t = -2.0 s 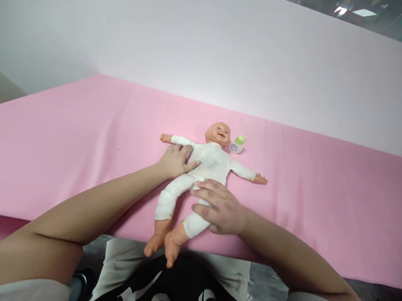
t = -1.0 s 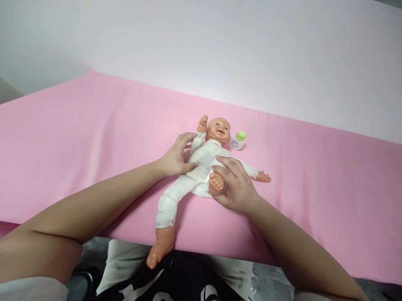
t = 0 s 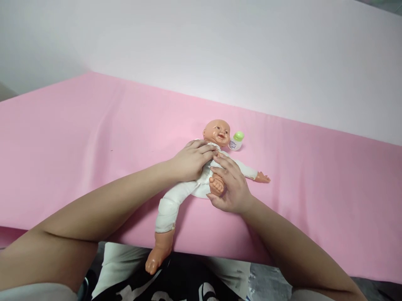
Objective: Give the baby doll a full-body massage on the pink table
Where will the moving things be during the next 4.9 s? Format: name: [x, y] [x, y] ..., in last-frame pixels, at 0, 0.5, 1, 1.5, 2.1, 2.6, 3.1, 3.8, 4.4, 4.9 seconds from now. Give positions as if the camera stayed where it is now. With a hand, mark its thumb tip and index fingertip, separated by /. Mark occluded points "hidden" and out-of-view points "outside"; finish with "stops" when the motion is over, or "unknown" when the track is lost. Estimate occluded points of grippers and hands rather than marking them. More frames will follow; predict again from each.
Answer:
left hand: [203, 166]/[218, 156] [193, 136]/[190, 130] [188, 133]/[184, 126] [200, 154]/[212, 144] [181, 130]/[177, 127] [201, 149]/[208, 138] [199, 146]/[202, 133] [184, 133]/[182, 128] [200, 149]/[208, 139] [182, 132]/[179, 130]
right hand: [207, 193]/[209, 170] [195, 257]/[198, 219] [187, 280]/[188, 241] [208, 190]/[210, 174] [185, 279]/[190, 236] [192, 266]/[192, 229] [202, 199]/[207, 180] [190, 297]/[191, 247] [209, 186]/[213, 169] [190, 281]/[195, 239]

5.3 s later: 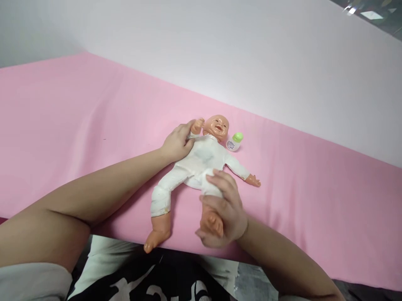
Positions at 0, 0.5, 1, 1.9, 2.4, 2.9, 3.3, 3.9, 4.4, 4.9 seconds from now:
left hand: [193, 140]/[196, 122] [195, 145]/[208, 138] [181, 129]/[179, 123] [194, 142]/[205, 134] [182, 126]/[178, 122] [195, 146]/[206, 139] [194, 144]/[203, 135] [180, 127]/[178, 128] [180, 129]/[181, 125] [183, 134]/[186, 128]
right hand: [195, 233]/[201, 201] [207, 181]/[214, 162] [178, 279]/[184, 237] [198, 191]/[203, 170] [173, 274]/[181, 238] [197, 197]/[200, 182] [200, 197]/[201, 180] [179, 262]/[182, 232] [177, 262]/[179, 231] [177, 264]/[179, 230]

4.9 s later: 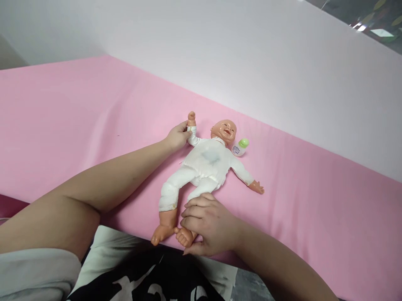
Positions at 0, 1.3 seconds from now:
left hand: [191, 135]/[194, 130] [184, 127]/[177, 113]
right hand: [180, 261]/[182, 228] [221, 172]/[221, 166]

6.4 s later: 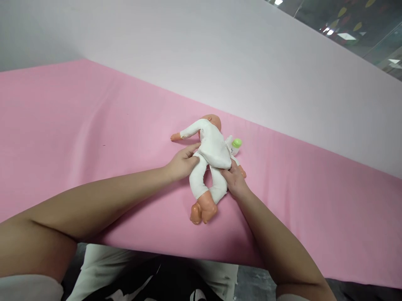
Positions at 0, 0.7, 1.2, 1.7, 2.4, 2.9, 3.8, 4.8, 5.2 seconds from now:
baby doll with white cloth body: [212, 152] [213, 153] [211, 153] [210, 157] [208, 161] [209, 160] [206, 166] stops
left hand: [202, 161]/[210, 146] [203, 164]/[207, 148] [205, 172]/[211, 158] [210, 173]/[206, 171] [206, 181]/[203, 175] [209, 178]/[208, 173] [206, 176]/[210, 172] [205, 176]/[215, 163] [205, 178]/[212, 165]
right hand: [220, 167]/[221, 154] [220, 170]/[222, 157] [221, 174]/[224, 157] [216, 180]/[213, 175] [209, 186]/[211, 176] [215, 182]/[212, 176] [213, 179]/[209, 173] [214, 178]/[213, 164] [210, 181]/[210, 167]

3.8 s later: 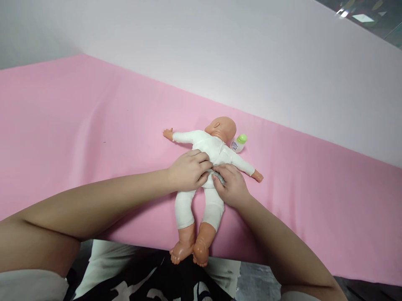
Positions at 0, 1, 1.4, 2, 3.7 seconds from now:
left hand: [208, 172]/[212, 168] [207, 172]/[217, 159] [206, 174]/[214, 161] [211, 174]/[215, 158] [199, 145]/[187, 154]
right hand: [215, 176]/[211, 170] [216, 174]/[215, 160] [212, 177]/[211, 163] [213, 174]/[214, 158] [223, 163]/[223, 152]

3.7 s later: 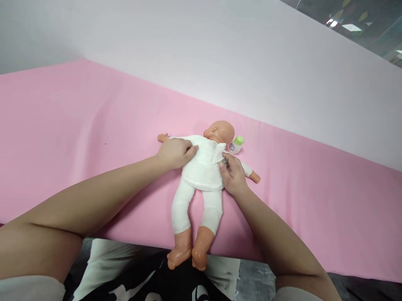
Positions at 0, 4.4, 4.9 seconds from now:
baby doll with white cloth body: [205, 166] [219, 188] [218, 178]
left hand: [197, 147]/[186, 156] [213, 184]/[214, 183] [212, 182]/[221, 162]

